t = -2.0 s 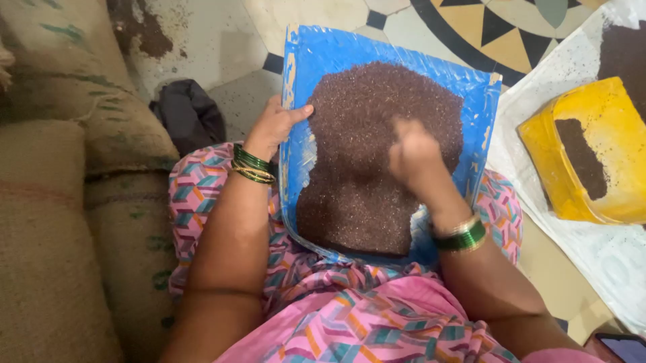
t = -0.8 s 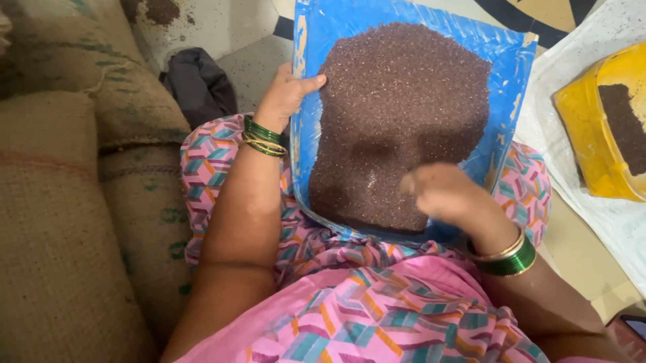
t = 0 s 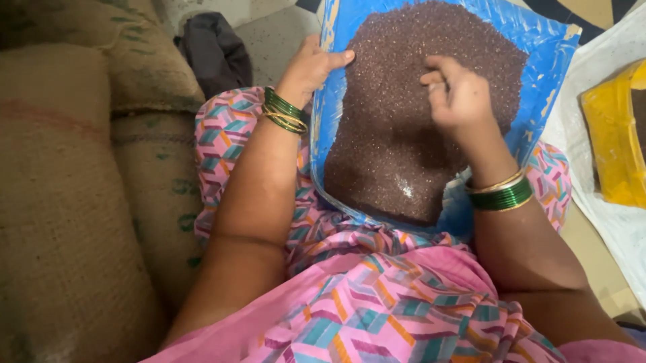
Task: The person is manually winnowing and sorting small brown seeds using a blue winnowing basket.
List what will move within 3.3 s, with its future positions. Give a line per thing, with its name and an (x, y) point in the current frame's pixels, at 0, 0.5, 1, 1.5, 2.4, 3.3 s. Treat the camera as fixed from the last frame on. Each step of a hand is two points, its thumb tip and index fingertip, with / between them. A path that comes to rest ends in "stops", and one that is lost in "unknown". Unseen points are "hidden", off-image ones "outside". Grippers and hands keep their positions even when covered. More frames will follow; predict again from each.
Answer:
blue winnowing basket: (434, 109) (432, 107) (432, 108) (432, 105) (428, 114) (432, 125)
right hand: (438, 81)/(431, 60) (393, 116)/(390, 107) (414, 93)/(411, 94) (394, 111)/(394, 107) (451, 68)/(445, 56) (518, 111)/(485, 90)

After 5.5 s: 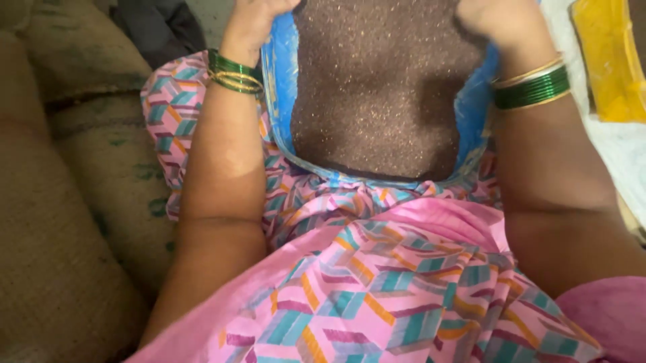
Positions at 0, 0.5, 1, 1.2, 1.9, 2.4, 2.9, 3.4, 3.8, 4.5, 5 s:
blue winnowing basket: hidden (388, 69) (384, 65) (385, 71) (384, 71) (392, 46) (389, 43) outside outside outside outside

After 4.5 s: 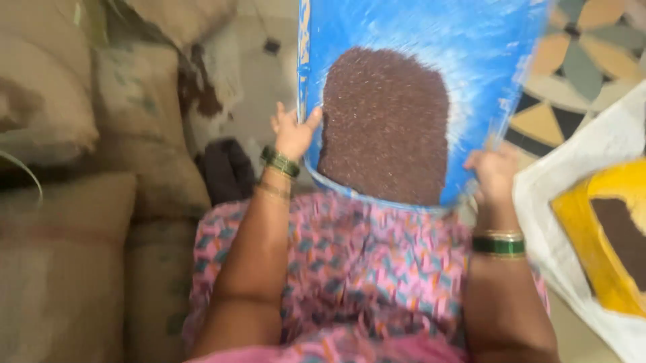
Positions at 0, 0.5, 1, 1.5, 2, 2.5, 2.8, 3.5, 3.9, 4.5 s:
blue winnowing basket: (406, 91) (400, 133) (396, 133) (409, 108) (443, 73) (426, 96) (399, 119) (399, 131) (406, 106) (417, 120)
left hand: (316, 114)/(313, 112) (331, 152)/(323, 149) (327, 152)/(322, 149) (323, 142)/(321, 138) (323, 125)/(322, 121) (322, 133)/(322, 128) (324, 138)/(323, 133) (327, 143)/(325, 140) (320, 136)/(318, 131) (326, 151)/(325, 145)
right hand: (471, 162)/(473, 155) (463, 171)/(461, 171) (456, 170)/(451, 173) (459, 181)/(457, 176) (486, 173)/(490, 169) (486, 170)/(488, 166) (455, 167)/(451, 165) (460, 170)/(457, 170) (459, 174)/(456, 173) (471, 191)/(471, 188)

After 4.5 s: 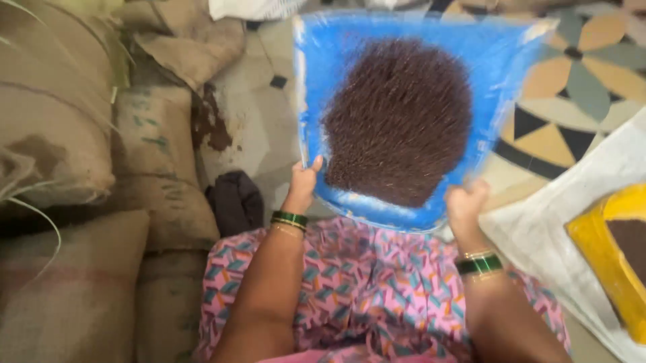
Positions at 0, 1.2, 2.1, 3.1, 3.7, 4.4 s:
blue winnowing basket: (406, 116) (398, 121) (416, 109) (400, 132) (403, 141) (403, 116)
left hand: (320, 150)/(320, 145) (334, 156)/(331, 148) (330, 143)/(317, 129) (325, 161)/(326, 157) (331, 171)/(332, 166) (327, 157)/(328, 150)
right hand: (461, 182)/(461, 179) (461, 172)/(460, 169) (486, 168)/(486, 150) (460, 173)/(460, 168) (460, 183)/(454, 177) (467, 168)/(462, 163)

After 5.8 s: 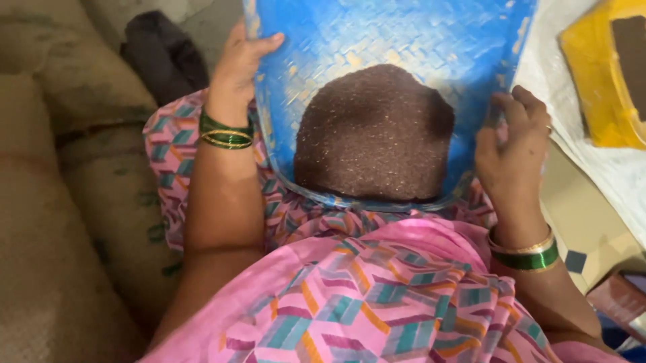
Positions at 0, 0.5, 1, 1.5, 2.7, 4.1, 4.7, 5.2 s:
blue winnowing basket: (384, 89) (395, 72) (375, 64) (374, 69) (374, 66) (371, 72) (374, 70) (373, 81)
left hand: (281, 38)/(282, 13) (278, 41)/(271, 5) (272, 41)/(268, 2) (273, 41)/(272, 5) (276, 39)/(273, 6) (279, 32)/(278, 4) (282, 33)/(278, 0) (281, 38)/(279, 9)
right hand: (488, 128)/(496, 96) (368, 162)/(342, 140) (329, 190)/(308, 183) (395, 111)/(380, 96) (367, 105)/(340, 67) (320, 84)/(294, 57) (373, 172)/(364, 170) (397, 130)/(385, 109)

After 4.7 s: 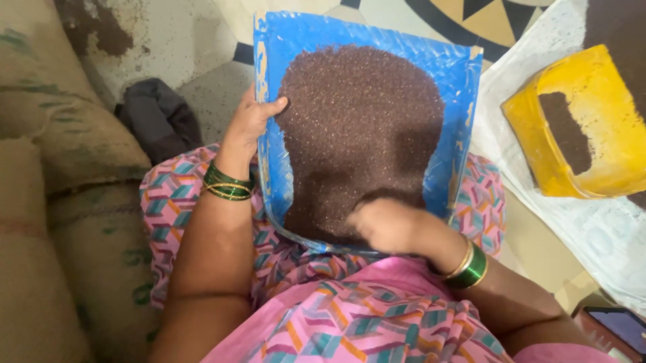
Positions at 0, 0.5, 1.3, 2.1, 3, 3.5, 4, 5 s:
blue winnowing basket: (365, 133) (365, 142) (364, 139) (363, 125) (584, 88) outside outside (295, 124)
yellow winnowing basket: (577, 126) (577, 126) (577, 126) (577, 126) (577, 126) (577, 126) (577, 126) (584, 144)
left hand: (284, 102)/(280, 74) (283, 105)/(281, 81) (283, 107)/(281, 83) (282, 137)/(290, 114) (394, 72)/(402, 74) (281, 102)/(279, 93) (313, 106)/(310, 97) (212, 119)/(214, 117)
right hand: (368, 225)/(359, 222) (389, 187)/(377, 167) (372, 243)/(350, 239) (459, 174)/(459, 157) (559, 244)/(543, 240) unknown

